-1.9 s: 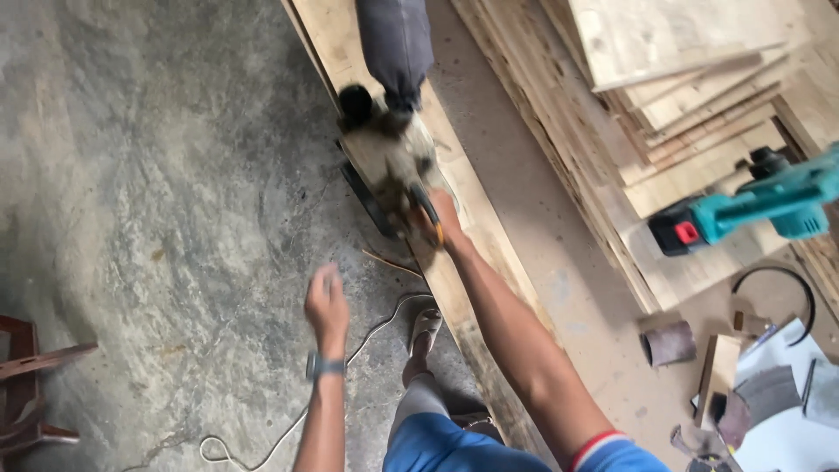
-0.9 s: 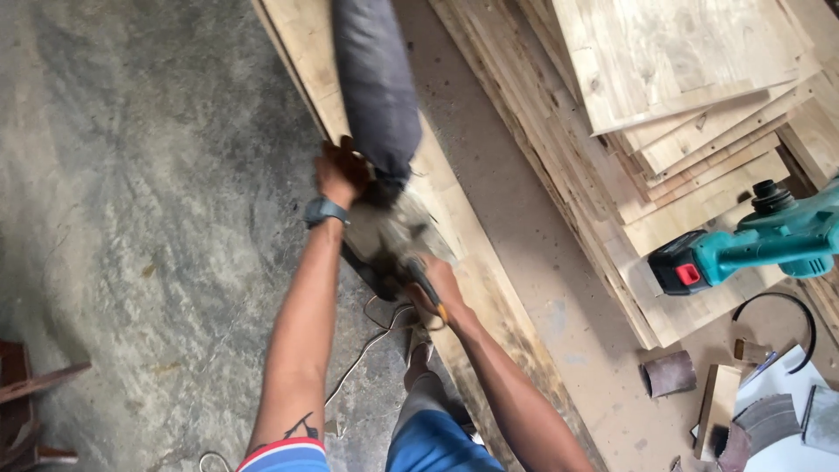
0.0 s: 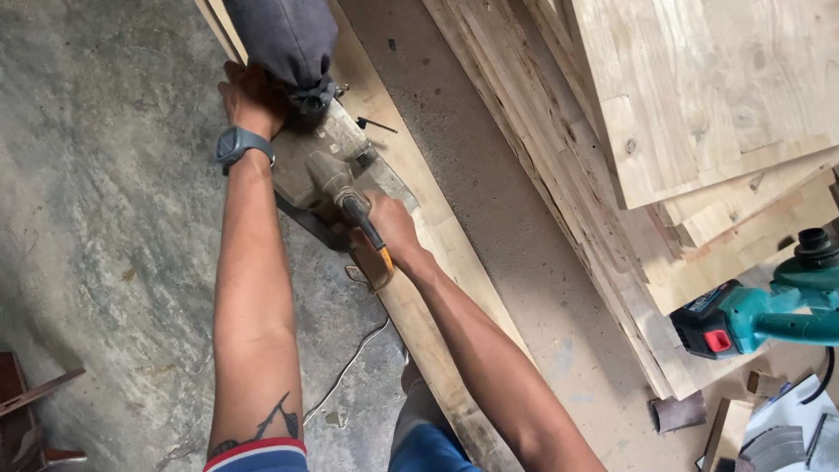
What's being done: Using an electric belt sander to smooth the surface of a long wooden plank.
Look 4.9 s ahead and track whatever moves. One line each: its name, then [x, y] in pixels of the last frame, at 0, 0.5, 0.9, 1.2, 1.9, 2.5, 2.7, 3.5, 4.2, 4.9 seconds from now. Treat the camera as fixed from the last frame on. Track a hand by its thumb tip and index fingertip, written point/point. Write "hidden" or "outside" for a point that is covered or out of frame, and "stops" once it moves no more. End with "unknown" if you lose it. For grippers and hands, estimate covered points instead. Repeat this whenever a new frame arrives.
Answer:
belt sander with grey dust bag: [321, 151] [381, 131] [426, 134] [423, 151] [350, 180] [319, 196] [333, 194] [423, 165] [381, 195] [327, 214]
left hand: [269, 84]/[263, 67] [343, 44]/[332, 38] [402, 46]/[390, 42] [386, 62]/[386, 55] [312, 101]/[308, 103] [277, 130]/[243, 113] [295, 121]/[284, 110] [401, 77]/[397, 72] [349, 111]/[346, 107] [283, 148]/[270, 137]
right hand: [353, 227]/[354, 209] [394, 202]/[399, 203] [438, 226]/[444, 212] [431, 232]/[431, 221] [373, 254]/[375, 239] [349, 266]/[353, 248] [360, 260]/[359, 248] [430, 234]/[432, 233] [402, 258]/[400, 254] [357, 278]/[359, 263]

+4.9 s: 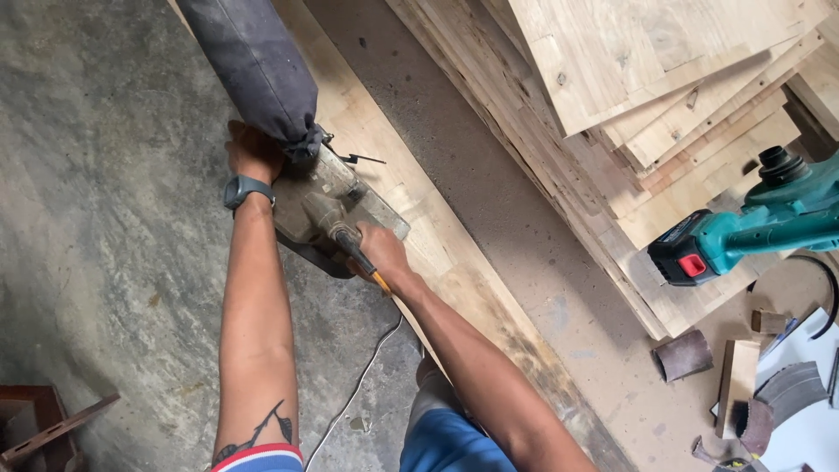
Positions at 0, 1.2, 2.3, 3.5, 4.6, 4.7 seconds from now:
belt sander with grey dust bag: [315, 191] [450, 349] [273, 119] [442, 320] [325, 172] [331, 171]
left hand: [269, 136]/[257, 129] [410, 280]/[403, 267] unknown
right hand: [346, 246]/[349, 236] [468, 416]/[475, 405] [314, 178]/[320, 187] [464, 401]/[468, 386] [349, 240]/[360, 220] [361, 227]/[364, 215]

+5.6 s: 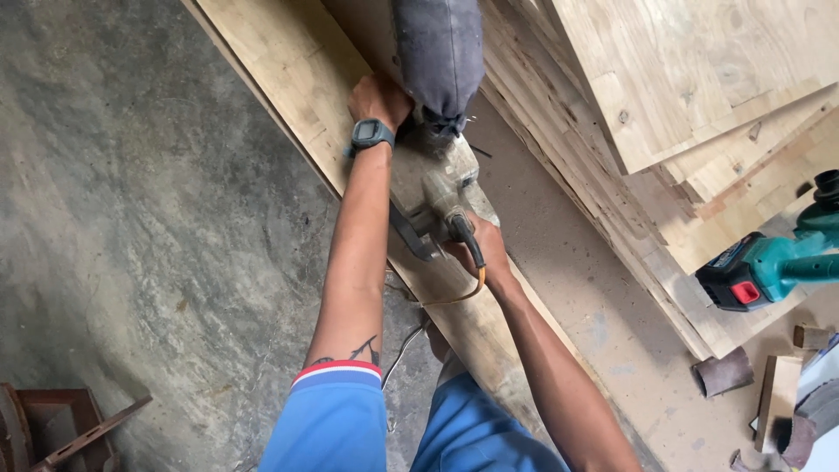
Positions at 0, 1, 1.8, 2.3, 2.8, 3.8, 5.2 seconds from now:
belt sander with grey dust bag: [435, 170] [416, 267] [440, 291] [324, 147] [251, 44] [336, 151] [302, 46]
left hand: [401, 94]/[395, 96] [367, 202]/[365, 198] [393, 223]/[390, 223] [277, 78]/[266, 69] [216, 11]/outside [289, 88]/[278, 71] [267, 17]/outside
right hand: [446, 246]/[455, 236] [436, 345]/[439, 317] [459, 357]/[466, 346] [332, 201]/[345, 187] [273, 110]/[281, 97] [357, 214]/[363, 190] [325, 121]/[331, 108]

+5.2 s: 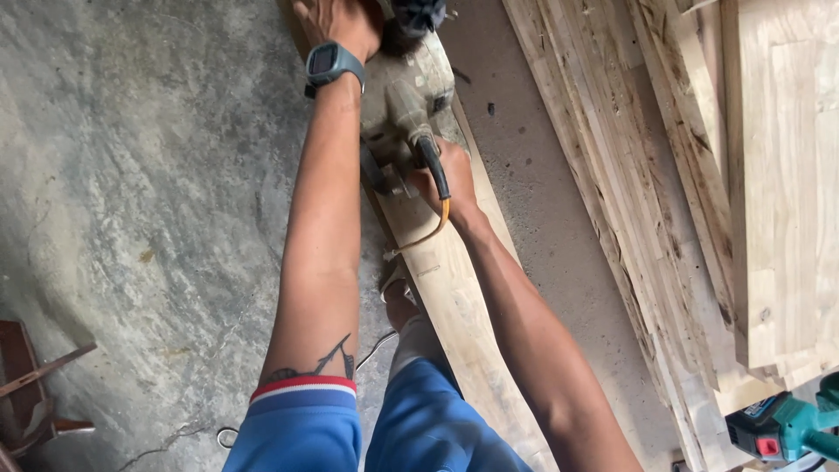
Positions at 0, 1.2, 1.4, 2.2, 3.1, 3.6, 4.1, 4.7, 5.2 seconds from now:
belt sander with grey dust bag: [406, 81] [451, 234] [416, 162] [418, 207] [427, 217] [390, 79] [416, 166] [514, 421] [503, 471]
left hand: [365, 24]/outside [405, 165]/[386, 127] [373, 116]/[346, 72] [392, 167]/[368, 133] [410, 179]/[378, 141] [357, 34]/[347, 8] [392, 122]/[366, 83] [514, 418]/[495, 395] [505, 402]/[489, 396]
right hand: [416, 181]/[428, 169] [452, 304]/[464, 293] [428, 234]/[430, 230] [426, 275]/[430, 259] [432, 292]/[441, 285] [397, 173]/[414, 159] [425, 241]/[427, 237] [505, 454]/[503, 435] outside

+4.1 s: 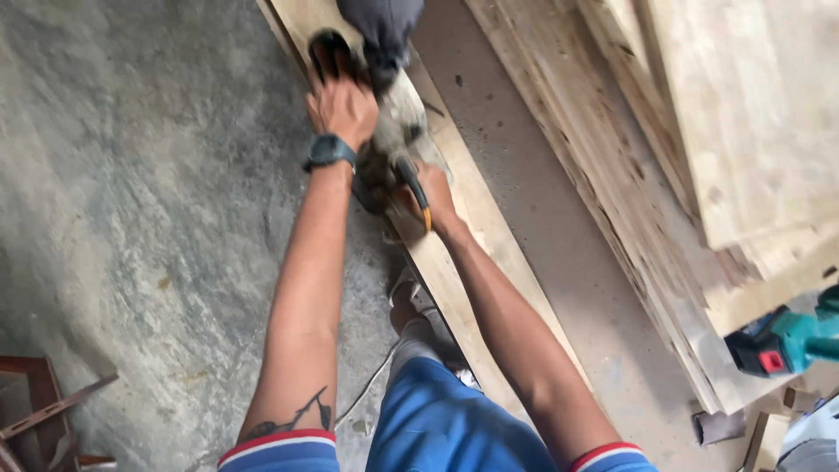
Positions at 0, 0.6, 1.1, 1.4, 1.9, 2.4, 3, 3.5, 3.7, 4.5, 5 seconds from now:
belt sander with grey dust bag: [389, 115] [507, 350] [506, 414] [517, 447] outside [546, 460] [599, 423] [619, 428] [598, 431] [518, 456] [531, 452]
left hand: [364, 77]/[338, 46] [501, 333]/[480, 314] [499, 339]/[483, 336] [510, 369]/[495, 363] [560, 459]/[542, 449] [548, 405]/[528, 395] [589, 354]/[577, 349] [599, 345]/[590, 342] [582, 353]/[569, 349] [500, 380]/[484, 375] [520, 374]/[502, 369]
right hand: [405, 186]/[407, 184] [506, 395]/[504, 380] [526, 469]/[517, 457] outside outside outside outside outside outside outside outside

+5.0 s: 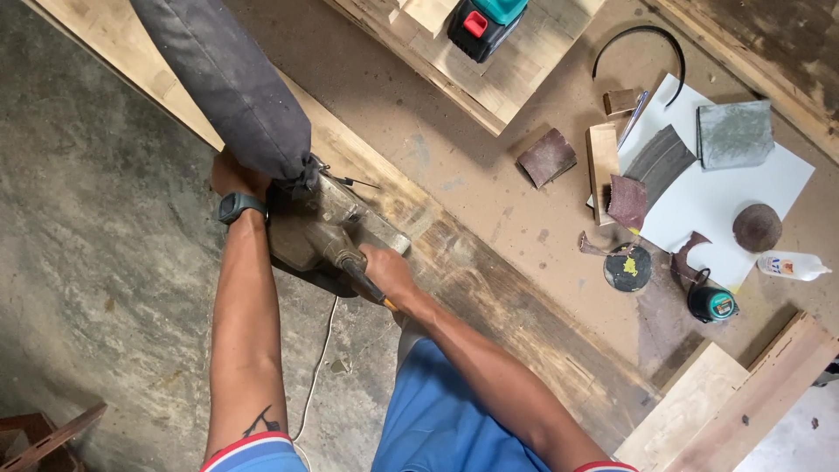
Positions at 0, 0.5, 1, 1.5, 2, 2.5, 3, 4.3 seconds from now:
belt sander with grey dust bag: [321, 224] [354, 187] [399, 159] [376, 181] [322, 208] [289, 216] [293, 175] [331, 141]
left hand: [261, 145]/[254, 154] [299, 114]/[295, 116] [351, 83]/[347, 89] [325, 110]/[318, 115] [267, 147]/[257, 147] [224, 148]/[222, 155] [231, 102]/[229, 110] [266, 74]/[262, 74]
right hand: [355, 261]/[356, 263] [388, 234]/[388, 234] [410, 221]/[420, 205] [406, 241]/[408, 227] [366, 253]/[368, 246] [334, 251]/[336, 246] [337, 213]/[331, 216] [372, 198]/[375, 187]

